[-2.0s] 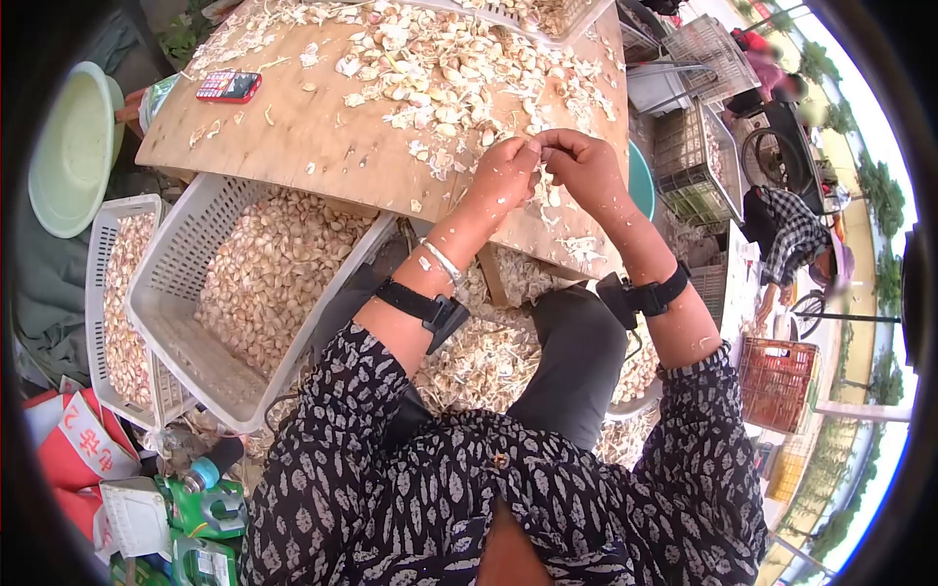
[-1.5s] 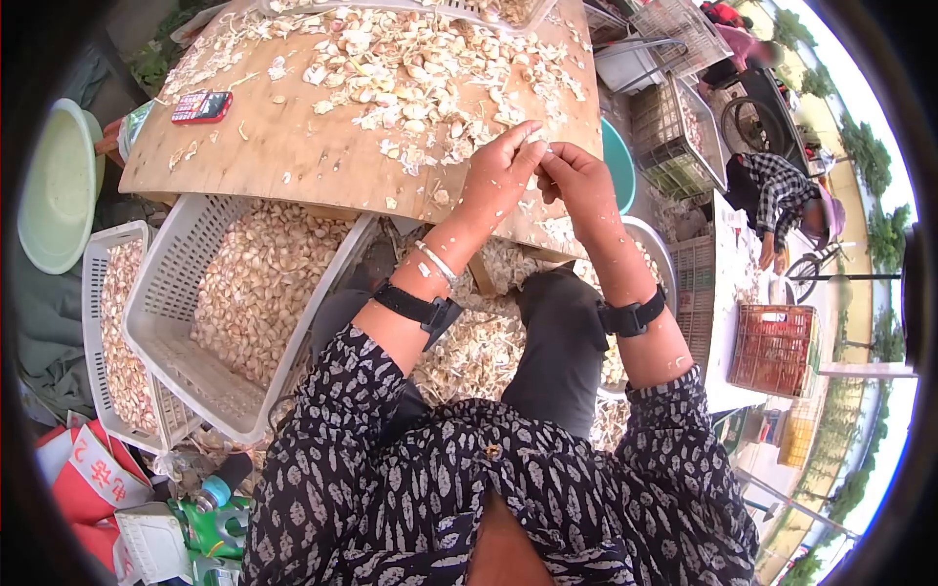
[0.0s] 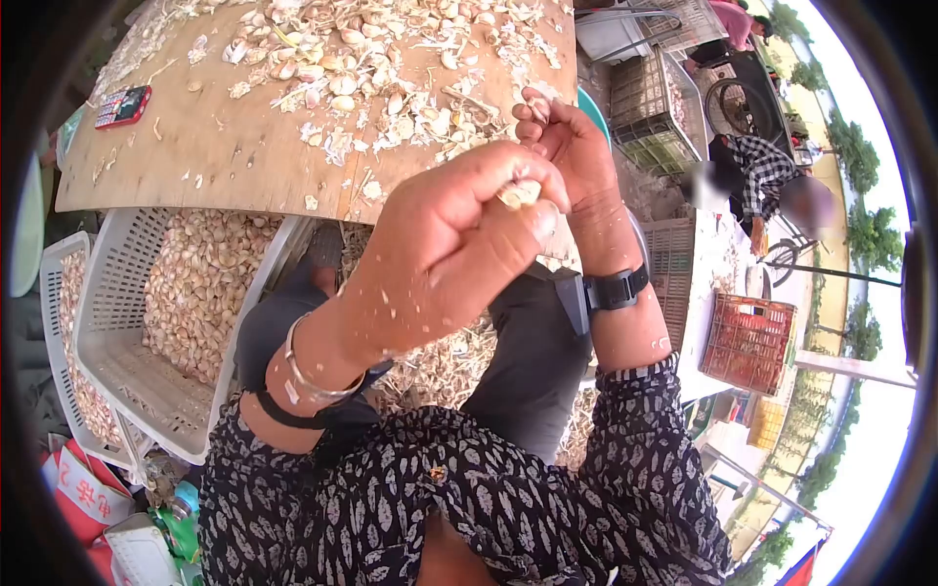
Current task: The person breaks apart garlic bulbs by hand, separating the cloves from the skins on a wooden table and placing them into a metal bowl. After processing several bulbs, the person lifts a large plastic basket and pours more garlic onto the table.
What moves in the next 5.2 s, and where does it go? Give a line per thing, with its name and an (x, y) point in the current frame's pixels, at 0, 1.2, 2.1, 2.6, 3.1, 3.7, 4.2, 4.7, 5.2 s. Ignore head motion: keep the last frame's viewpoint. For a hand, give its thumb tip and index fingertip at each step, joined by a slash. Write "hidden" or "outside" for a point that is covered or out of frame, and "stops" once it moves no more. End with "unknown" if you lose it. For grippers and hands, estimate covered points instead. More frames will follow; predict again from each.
handful of garlic cloves: (519, 193) (514, 168) (493, 172) (460, 172) (291, 137) (316, 142) (299, 126) (336, 145) (313, 122)
left hand: (539, 217)/(551, 202) (544, 170)/(543, 162) (522, 174)/(520, 174) (494, 173)/(495, 168) (266, 101)/(276, 94) (297, 107)/(309, 103) (276, 100)/(289, 94) (303, 101)/(332, 103) (282, 99)/(312, 90)

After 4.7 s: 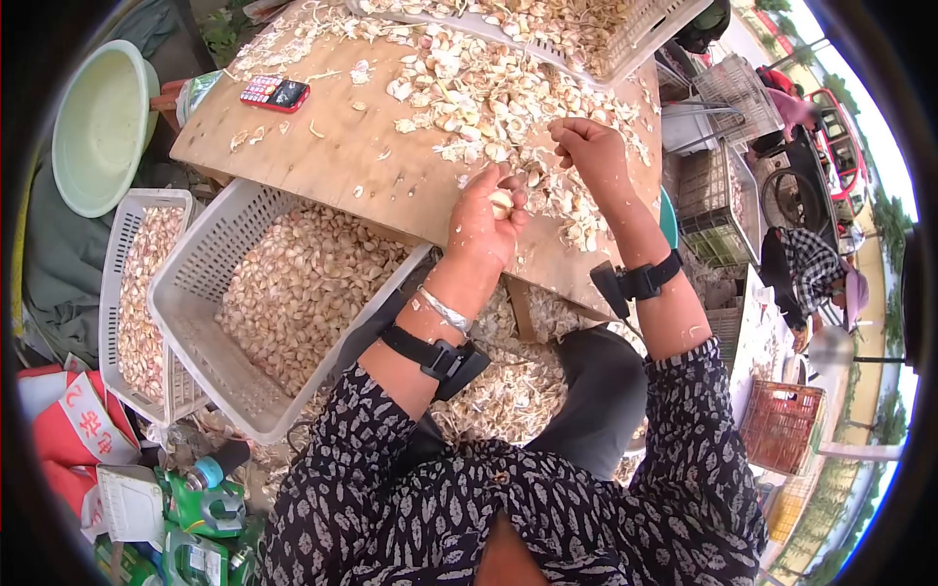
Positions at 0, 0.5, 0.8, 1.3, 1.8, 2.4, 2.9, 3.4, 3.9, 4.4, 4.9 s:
handful of garlic cloves: (501, 202) (484, 178) (472, 181) (461, 172) (465, 180) (448, 174) (454, 169) (483, 191) (444, 170) (479, 159) (659, 305)
white garlic clove: hidden hidden hidden hidden hidden hidden hidden (531, 154) (445, 162) hidden hidden
yellowish garlic clove: hidden hidden hidden hidden hidden hidden hidden hidden (496, 120) (574, 203) (670, 343)
left hand: (482, 159)/(502, 168) (463, 151)/(485, 151) (454, 151)/(468, 149) (453, 145)/(458, 145) (456, 153)/(463, 148) (424, 149)/(439, 145) (434, 141)/(449, 140) (459, 158)/(481, 158) (417, 141)/(435, 139) (447, 131)/(478, 121) (663, 276)/(673, 279)
right hand: (555, 128)/(551, 129) (537, 120)/(540, 115) (502, 111)/(499, 108) (527, 120)/(523, 117) (641, 477)/(584, 493) (474, 83)/(468, 80) (519, 93)/(513, 90) (539, 140)/(527, 142) (494, 127)/(497, 116) outside unknown

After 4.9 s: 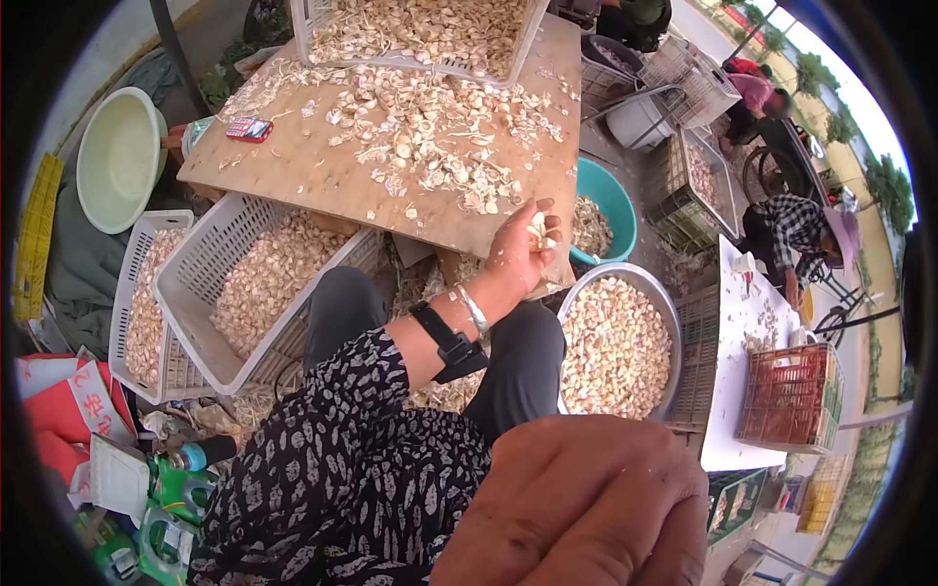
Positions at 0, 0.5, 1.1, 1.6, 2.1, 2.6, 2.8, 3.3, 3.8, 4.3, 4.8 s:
yellowish garlic clove: (489, 219) (606, 359) (567, 332) hidden hidden hidden hidden hidden hidden hidden hidden
small bunch of garlic cloves: hidden hidden hidden hidden hidden (461, 142) (359, 181) (381, 163) (395, 152) (427, 171) (419, 165)
left hand: (532, 201)/(550, 206) (523, 298)/(556, 288) (450, 306)/(469, 282) (316, 178)/(325, 171) (392, 135)/(394, 128) (390, 140)/(392, 135) (390, 145)/(394, 140) (411, 154)/(416, 148) (402, 151)/(414, 149) (424, 149)/(432, 151) (413, 144)/(420, 145)
right hand: outside (594, 376)/(606, 338) (566, 336)/(561, 314) (605, 252)/(606, 241) (482, 132)/(481, 128) (461, 145)/(460, 137) (361, 191)/(353, 173) (361, 230)/(351, 220) (403, 156)/(400, 147) (488, 142)/(485, 141) (552, 147)/(549, 140)

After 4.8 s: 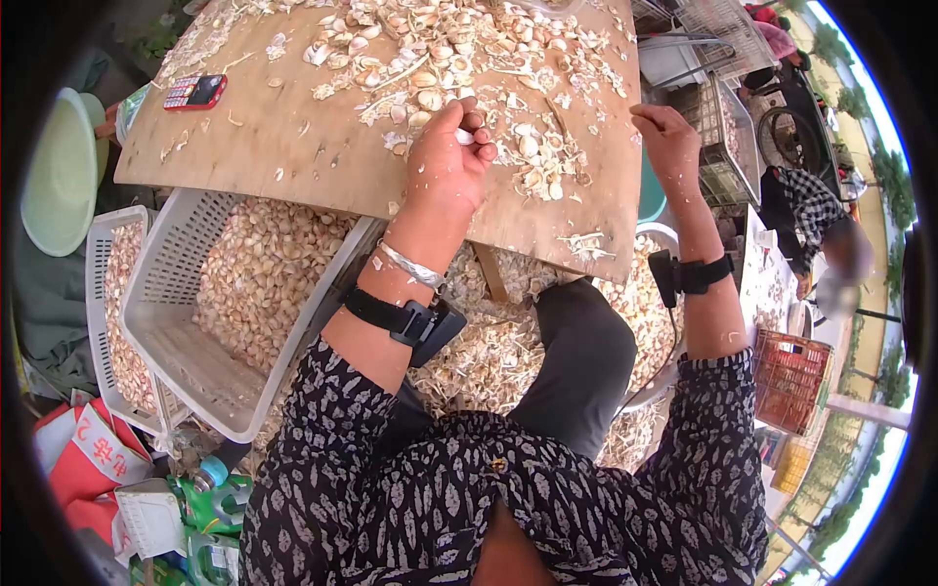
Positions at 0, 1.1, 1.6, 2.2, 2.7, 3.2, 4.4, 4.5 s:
small bunch of garlic cloves: (465, 136) (479, 136) hidden hidden (525, 180) (494, 161) (434, 153) (436, 153)
left hand: (453, 102)/(466, 106) (458, 104)/(482, 105) (474, 105)/(483, 108) (498, 116)/(503, 119) (486, 128)/(532, 140) (471, 122)/(499, 125) (417, 121)/(430, 121) (417, 120)/(432, 120)
right hand: (641, 124)/(636, 112) (541, 78)/(533, 75) (536, 155)/(533, 142) outside (571, 200)/(562, 172) (588, 142)/(584, 134) (517, 124)/(508, 113) (514, 122)/(507, 113)

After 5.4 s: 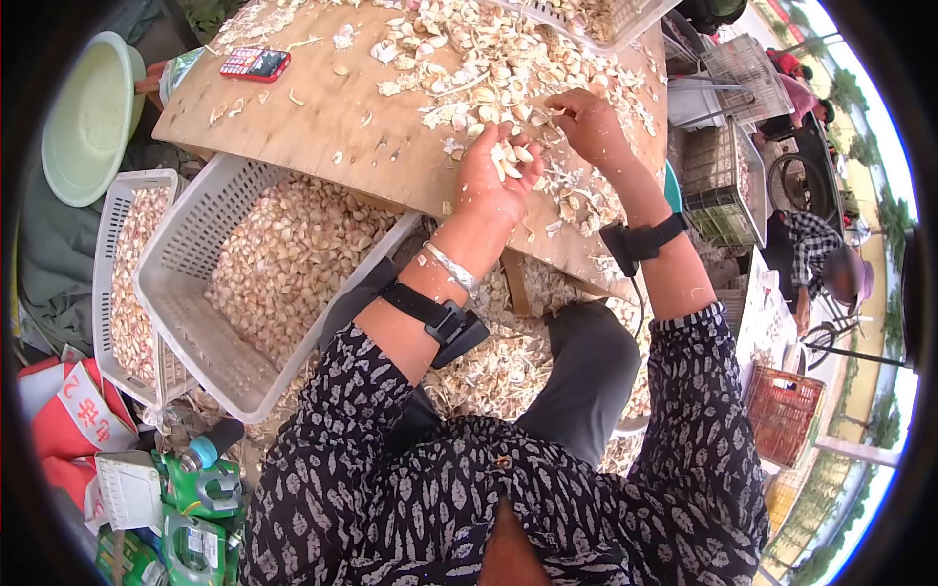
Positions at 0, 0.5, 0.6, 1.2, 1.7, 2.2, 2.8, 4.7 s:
small bunch of garlic cloves: (509, 158) (518, 162) (510, 157) (459, 130) (490, 133) (650, 294) (713, 429) hidden
plump garlic clove: hidden hidden hidden (522, 105) (622, 163) (722, 423) (720, 583) outside
left hand: (486, 123)/(507, 128) (551, 150)/(543, 147) (543, 151)/(536, 148) (458, 103)/(451, 99) (491, 104)/(484, 102) (667, 278)/(666, 270) (725, 420)/(725, 419) outside
right hand: (558, 117)/(549, 104) (551, 166)/(554, 161) (551, 171)/(553, 167) (528, 106)/(524, 96) (627, 177)/(612, 145) (721, 578)/(727, 579) (722, 585)/(718, 580) outside

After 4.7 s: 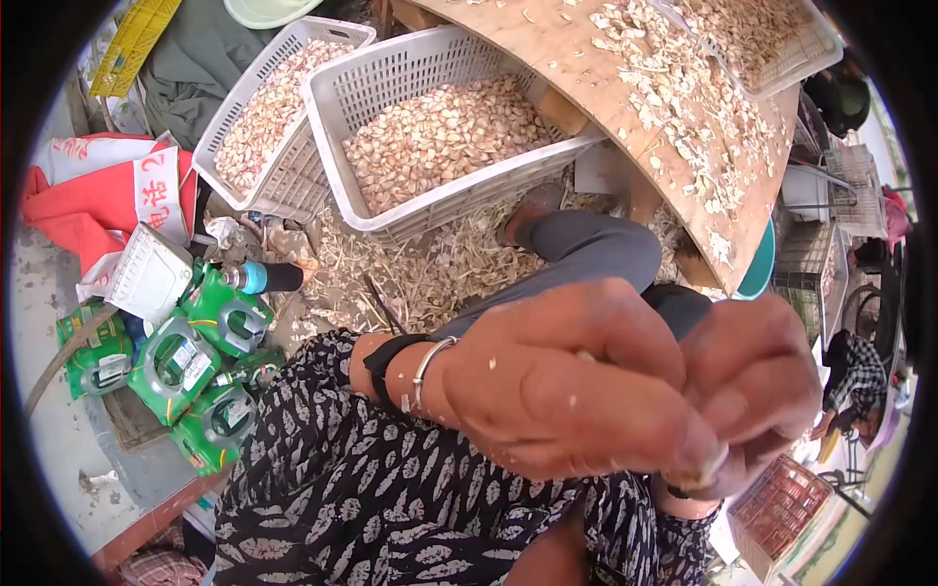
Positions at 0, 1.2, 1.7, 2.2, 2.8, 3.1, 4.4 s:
piece of garlic bulb: hidden hidden hidden hidden (695, 108) (677, 116) hidden
left hand: (622, 480)/(660, 436) (669, 107)/(675, 100) (595, 65)/(603, 62) (610, 97)/(610, 90) (692, 113)/(702, 109) (671, 118)/(691, 110) outside
right hand: (682, 441)/(681, 423) (703, 134)/(697, 129) (709, 140)/(703, 136) (680, 132)/(682, 116) (708, 125)/(702, 124) (679, 117)/(668, 114) (509, 96)/(508, 99)

